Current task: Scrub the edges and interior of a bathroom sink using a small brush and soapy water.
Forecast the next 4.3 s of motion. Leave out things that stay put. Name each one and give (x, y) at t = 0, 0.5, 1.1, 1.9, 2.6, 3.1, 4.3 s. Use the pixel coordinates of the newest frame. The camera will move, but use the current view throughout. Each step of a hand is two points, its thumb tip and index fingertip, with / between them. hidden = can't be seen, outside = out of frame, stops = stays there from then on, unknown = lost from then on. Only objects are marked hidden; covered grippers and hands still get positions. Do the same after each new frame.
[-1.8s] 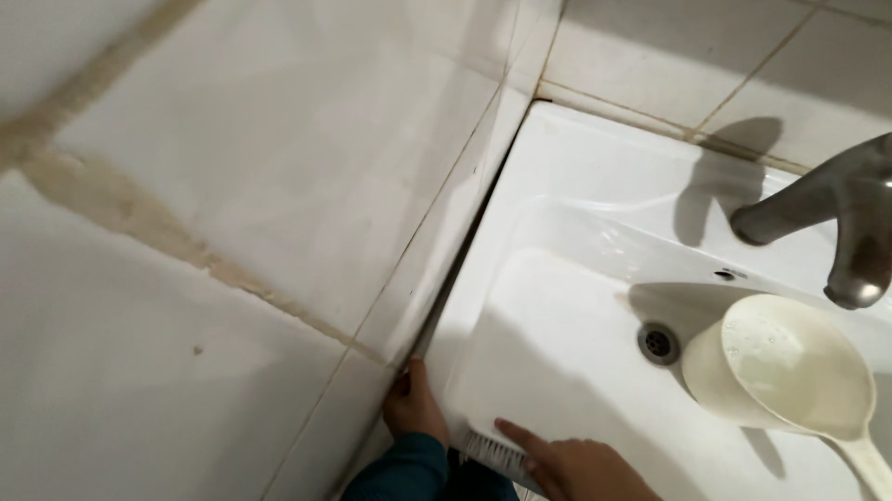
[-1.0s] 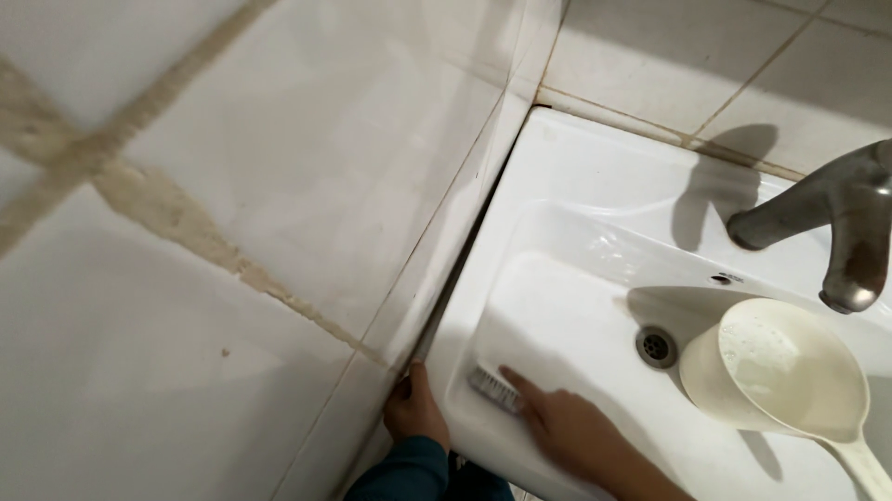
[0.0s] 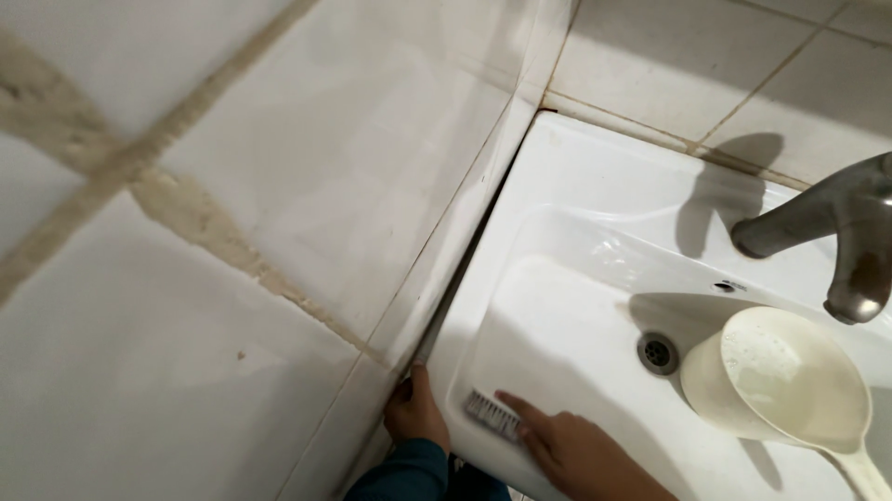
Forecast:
small white scrub brush with purple bristles: (498, 416) (499, 418) (504, 423) (514, 431) (516, 444) (546, 410) (556, 417)
right hand: (522, 426)/(503, 388) (521, 429)/(500, 392) (529, 433)/(509, 395) (541, 445)/(518, 402) (543, 460)/(520, 416) (569, 425)/(554, 388) (581, 416)/(569, 379)

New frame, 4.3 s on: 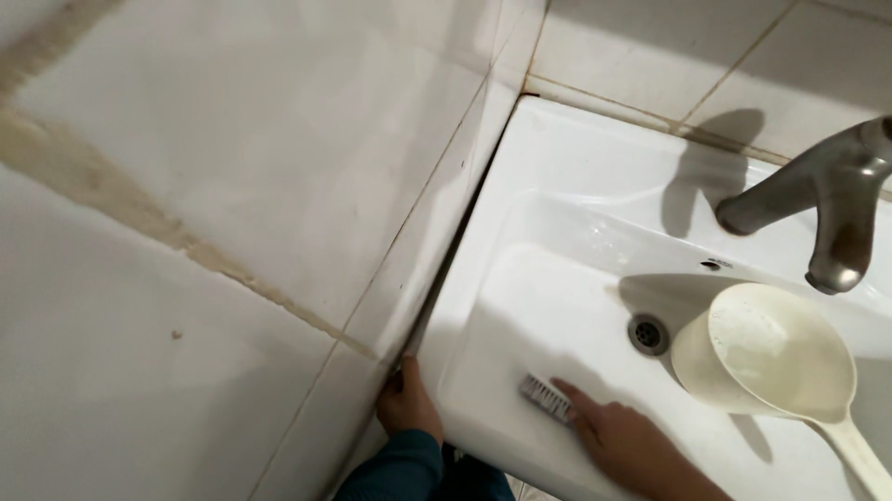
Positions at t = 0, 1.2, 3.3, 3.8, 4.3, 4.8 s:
small white scrub brush with purple bristles: (551, 399) (537, 426) (798, 390) (764, 354) (737, 392) (749, 369)
right hand: (575, 397)/(562, 361) (566, 435)/(548, 395) (835, 428)/(826, 390) (801, 401)/(788, 367) (774, 400)/(752, 393) (812, 400)/(793, 386)

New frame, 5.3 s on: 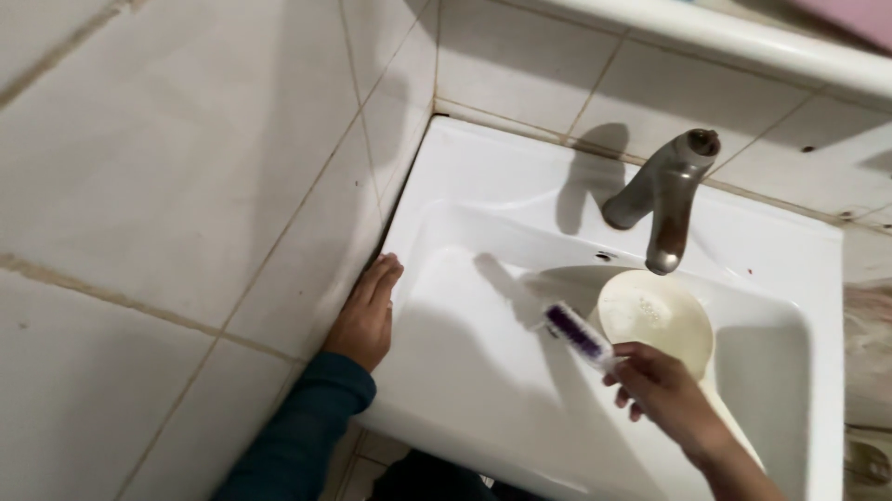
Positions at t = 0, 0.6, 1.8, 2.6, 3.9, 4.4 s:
small white scrub brush with purple bristles: (580, 337) (481, 358) (458, 350) (461, 326) (476, 323) (482, 305)
right hand: (619, 368)/(609, 357) (520, 375)/(499, 359) (500, 364)/(462, 334) (496, 340)/(462, 311) (497, 335)/(478, 303) (501, 318)/(483, 289)

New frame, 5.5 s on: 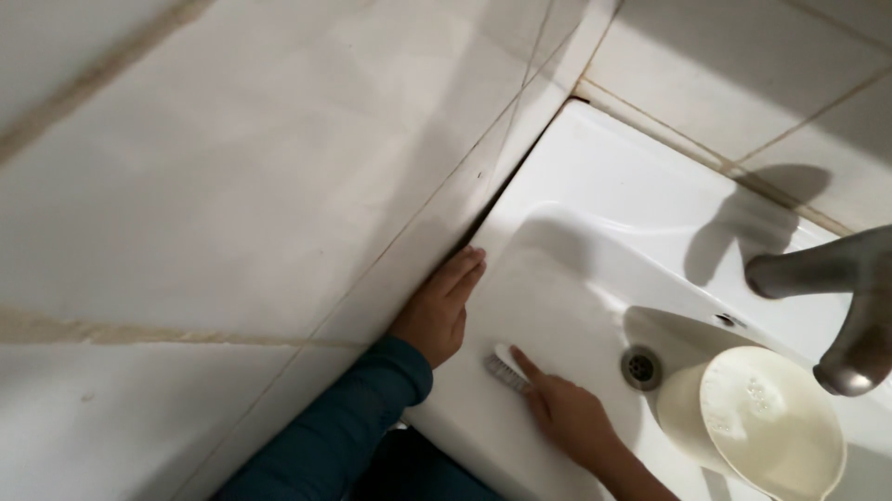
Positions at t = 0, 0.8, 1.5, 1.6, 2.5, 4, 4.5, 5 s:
small white scrub brush with purple bristles: (509, 369) (516, 358) (531, 347) (530, 341) (503, 368) (528, 370) (522, 357) (546, 346)
right hand: (529, 388)/(519, 342) (535, 379)/(525, 335) (546, 370)/(536, 327) (548, 365)/(539, 322) (521, 393)/(512, 345) (546, 397)/(527, 349) (545, 384)/(525, 340) (562, 376)/(544, 333)

